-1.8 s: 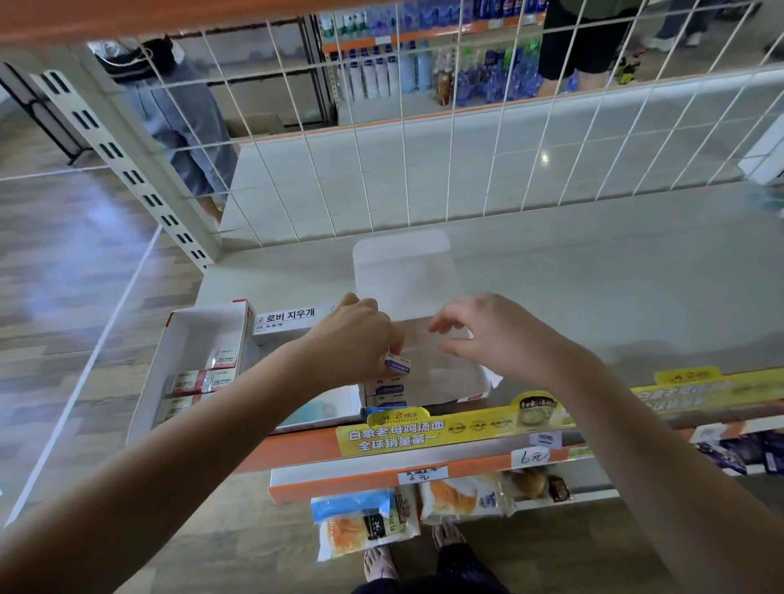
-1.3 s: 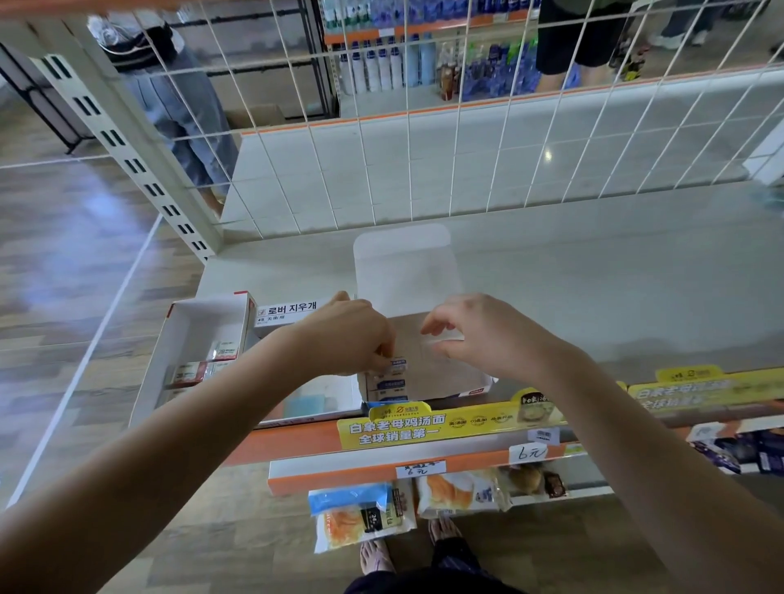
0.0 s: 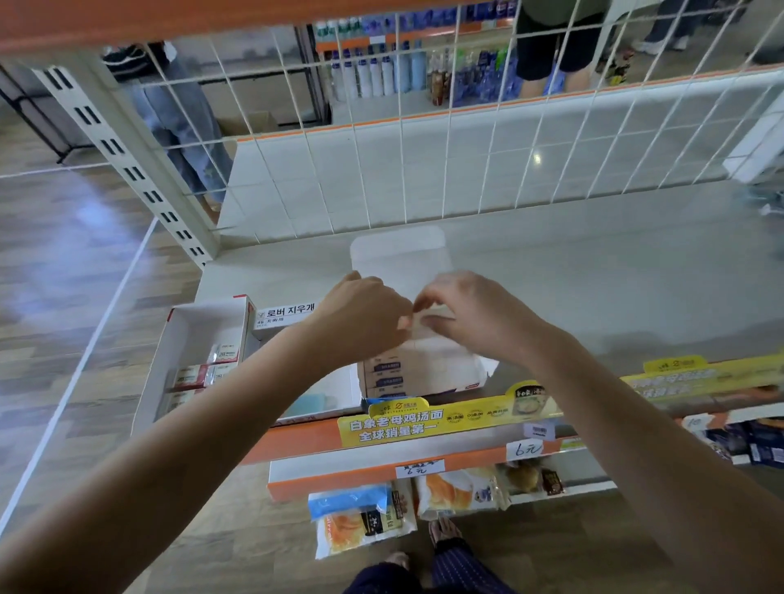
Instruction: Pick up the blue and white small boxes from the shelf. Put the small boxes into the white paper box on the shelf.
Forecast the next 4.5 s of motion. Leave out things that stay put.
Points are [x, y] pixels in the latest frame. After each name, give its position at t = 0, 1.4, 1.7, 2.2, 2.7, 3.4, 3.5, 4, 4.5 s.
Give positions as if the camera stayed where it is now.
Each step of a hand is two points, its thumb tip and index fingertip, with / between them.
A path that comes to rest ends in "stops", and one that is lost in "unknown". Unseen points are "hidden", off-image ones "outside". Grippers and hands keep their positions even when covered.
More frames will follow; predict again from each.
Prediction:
red and white small box: hidden hidden hidden hidden outside outside outside [613, 578] [263, 476]
red and white small box: hidden hidden hidden outside outside outside outside [773, 544] [310, 448]
left hand: [415, 317]/[410, 317] outside outside outside outside outside outside [628, 579]/[633, 544] [252, 482]/[256, 457]
right hand: [414, 315]/[410, 303] outside outside outside outside outside outside [671, 529]/[692, 531] [316, 433]/[299, 442]

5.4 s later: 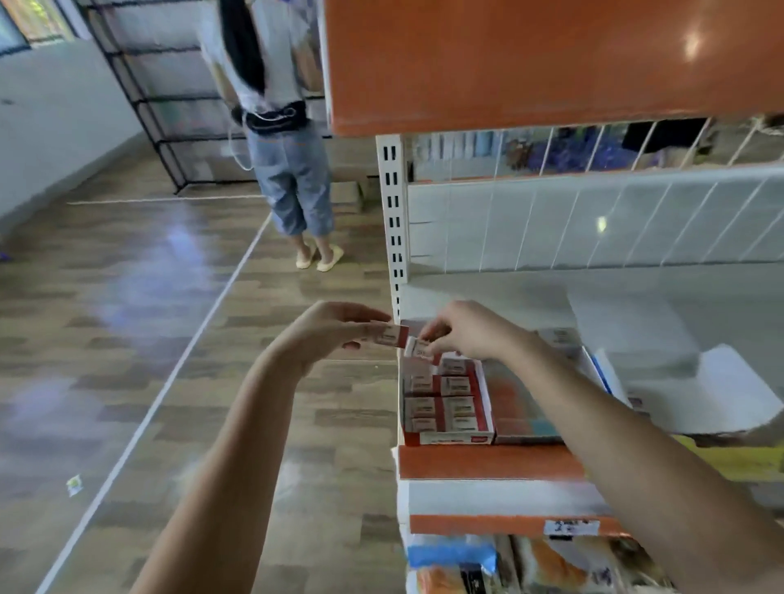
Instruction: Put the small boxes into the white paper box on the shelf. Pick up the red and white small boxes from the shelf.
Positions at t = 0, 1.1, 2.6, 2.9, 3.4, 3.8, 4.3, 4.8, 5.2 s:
red and white small box: [391, 334] [412, 328] [443, 347] hidden hidden hidden hidden hidden hidden
red and white small box: [420, 350] [427, 361] [455, 358] [455, 358] hidden hidden hidden hidden hidden
left hand: [387, 326]/[393, 316] [403, 323]/[411, 315] [444, 338]/[449, 344] [477, 313]/[476, 302] outside outside outside outside outside
right hand: [426, 352]/[416, 341] [425, 360]/[417, 352] [472, 359]/[489, 371] [496, 336]/[508, 346] outside outside outside outside outside

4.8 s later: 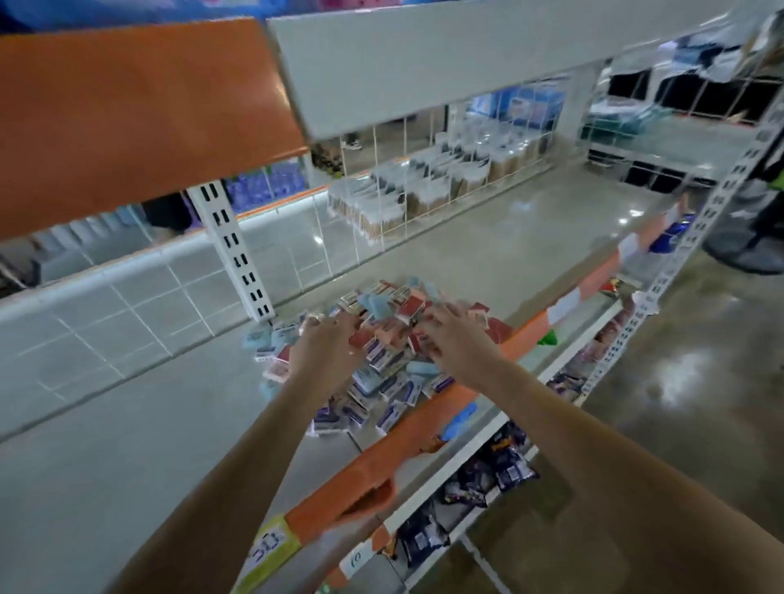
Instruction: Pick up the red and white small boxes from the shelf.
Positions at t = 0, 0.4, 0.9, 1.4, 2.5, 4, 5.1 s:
red and white small box: [360, 337] [360, 342] [366, 355] [357, 383] hidden hidden hidden
red and white small box: hidden [404, 326] [399, 342] [392, 356] hidden outside outside
left hand: [361, 345]/[354, 319] [360, 351]/[355, 321] [356, 353]/[363, 361] [366, 397]/[355, 376] unknown
right hand: [429, 340]/[419, 318] [398, 338]/[402, 315] [398, 337]/[403, 332] [398, 373]/[387, 350] unknown

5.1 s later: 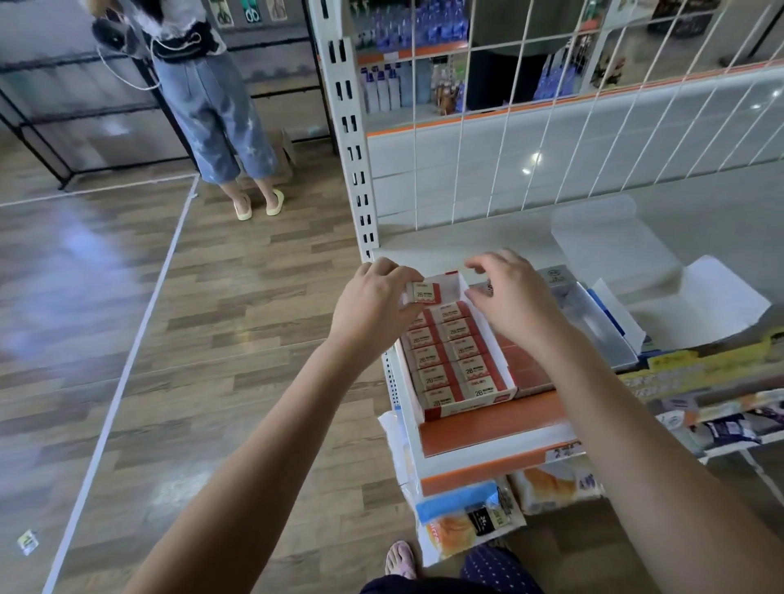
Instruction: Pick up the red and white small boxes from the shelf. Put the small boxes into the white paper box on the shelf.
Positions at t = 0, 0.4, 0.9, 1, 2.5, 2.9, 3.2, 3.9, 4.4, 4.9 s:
left hand: [425, 300]/[417, 270] [425, 293]/[421, 269] [411, 292]/[422, 283] [407, 291]/[422, 286] [590, 280]/[599, 250] outside outside outside outside outside
right hand: [468, 283]/[466, 254] [474, 288]/[470, 276] [472, 290]/[469, 274] [471, 289]/[469, 275] [608, 277]/[602, 240] outside outside outside outside outside

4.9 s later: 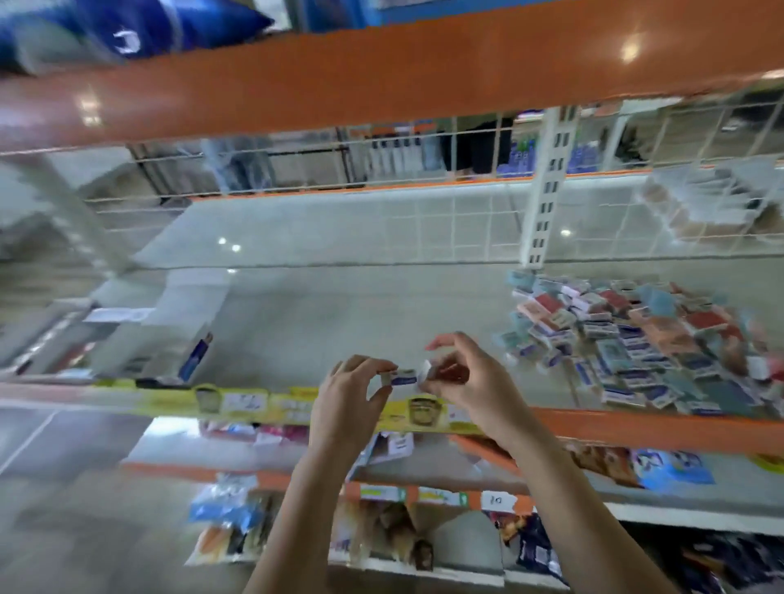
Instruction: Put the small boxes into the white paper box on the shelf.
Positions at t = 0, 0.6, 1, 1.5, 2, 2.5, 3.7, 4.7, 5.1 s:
blue and white small box: [401, 378] [120, 424] [94, 386] [105, 324] [118, 318] [126, 321] [157, 338] stops
blue and white small box: [432, 370] [147, 404] [108, 368] [150, 331] [148, 347] stops
left hand: [387, 387]/[395, 366] [104, 437]/[113, 411] [78, 399]/[83, 379] [94, 333]/[101, 316] [110, 321]/[124, 308] [126, 320]/[138, 308] [148, 326]/[158, 323] [155, 321]/[164, 325] [159, 334]/[178, 331]
right hand: [417, 386]/[426, 356] [144, 413]/[143, 399] [111, 374]/[107, 360] [147, 333]/[156, 320] [148, 343]/[156, 333] [153, 335]/[160, 330] [178, 330]/[184, 324] [175, 331]/[184, 325] [178, 331]/[191, 326]

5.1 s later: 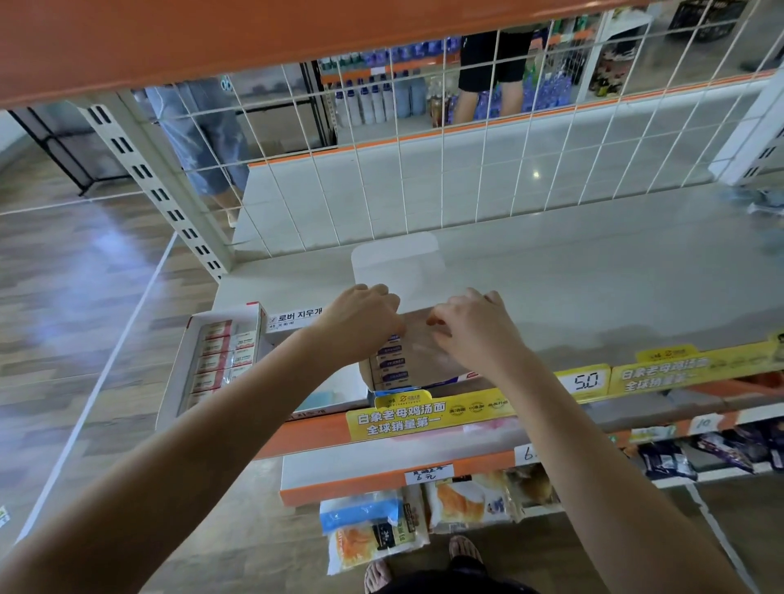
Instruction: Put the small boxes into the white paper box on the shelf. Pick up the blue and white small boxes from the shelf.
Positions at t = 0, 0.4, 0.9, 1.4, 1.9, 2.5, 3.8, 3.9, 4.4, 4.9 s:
light blue eraser: hidden hidden hidden outside [780, 239] [646, 238] [383, 329] [384, 330] [382, 333] [312, 337]
blue and white small box: hidden hidden hidden hidden outside [718, 230] [435, 369] [431, 371] [433, 378] [428, 379]
left hand: [396, 329]/[407, 321] [449, 296]/[445, 287] outside outside/[772, 242] [777, 250]/[778, 232] [613, 237]/[641, 249] [377, 338]/[385, 340] [375, 339]/[385, 342] [368, 339]/[385, 337] [304, 342]/[311, 340]
right hand: [428, 320]/[425, 312] [483, 265]/[478, 256] outside outside outside [692, 244]/[679, 223] [439, 363]/[418, 359] [433, 365]/[412, 362] [427, 369]/[410, 370] [374, 312]/[362, 306]

